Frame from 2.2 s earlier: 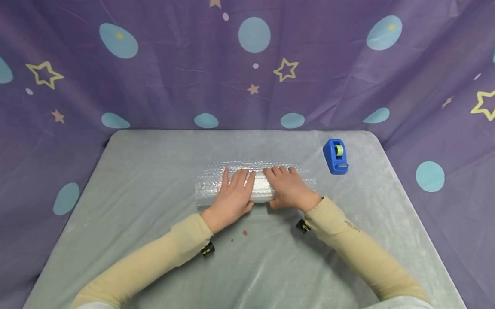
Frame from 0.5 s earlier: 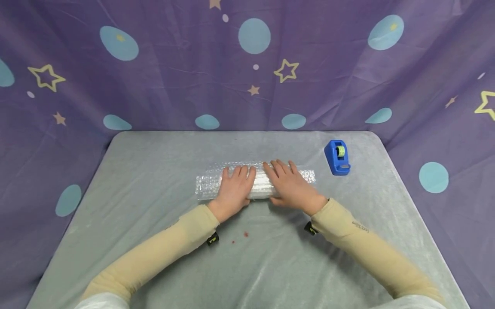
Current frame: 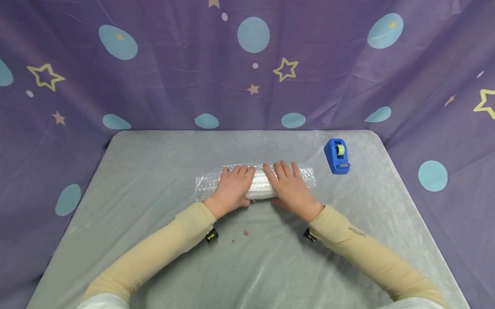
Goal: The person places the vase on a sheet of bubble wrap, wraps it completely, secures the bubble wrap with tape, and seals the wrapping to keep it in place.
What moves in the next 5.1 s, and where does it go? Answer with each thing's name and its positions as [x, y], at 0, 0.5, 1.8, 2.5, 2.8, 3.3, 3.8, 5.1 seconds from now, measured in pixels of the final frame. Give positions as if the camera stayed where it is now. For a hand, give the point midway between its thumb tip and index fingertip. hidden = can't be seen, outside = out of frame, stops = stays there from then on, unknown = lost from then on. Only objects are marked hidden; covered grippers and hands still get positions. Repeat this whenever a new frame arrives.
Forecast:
white vase in bubble wrap: [256, 183] [257, 186] [257, 190] [257, 189] [256, 187] [256, 185] [256, 187] [256, 193]
right hand: [263, 184] [265, 187] [265, 191] [264, 185] [265, 186] [264, 185] [264, 185] [264, 194]

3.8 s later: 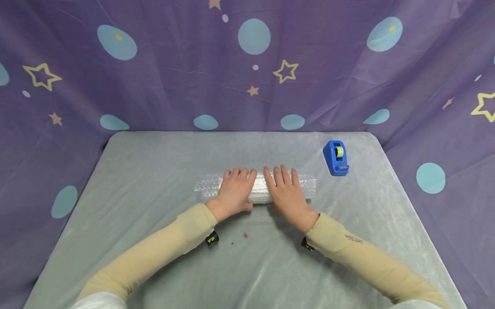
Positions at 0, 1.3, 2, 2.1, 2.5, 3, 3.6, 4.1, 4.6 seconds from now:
left hand: [247, 188] [247, 192] [249, 192] [249, 193] [250, 196] [250, 200] [250, 199] [248, 196] [248, 194]
right hand: [264, 187] [264, 196] [263, 193] [263, 193] [264, 195] [264, 198] [263, 195] [263, 193] [263, 197]

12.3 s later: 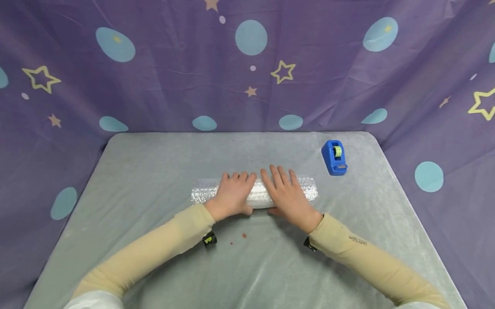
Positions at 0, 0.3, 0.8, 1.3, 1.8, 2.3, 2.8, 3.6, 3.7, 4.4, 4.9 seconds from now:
right hand: [259, 193] [258, 196] [259, 197] [259, 197] [259, 194] [259, 192] [259, 192] [259, 193] [259, 192] [259, 192] [264, 176]

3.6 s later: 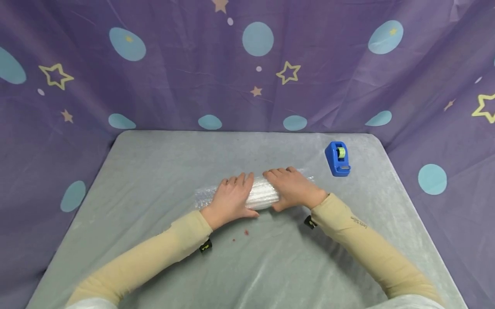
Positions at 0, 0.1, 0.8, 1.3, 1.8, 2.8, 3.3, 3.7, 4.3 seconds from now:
right hand: [263, 191] [262, 191] [262, 191] [268, 174] [312, 157] [342, 160] [338, 160] [338, 163] [341, 167]

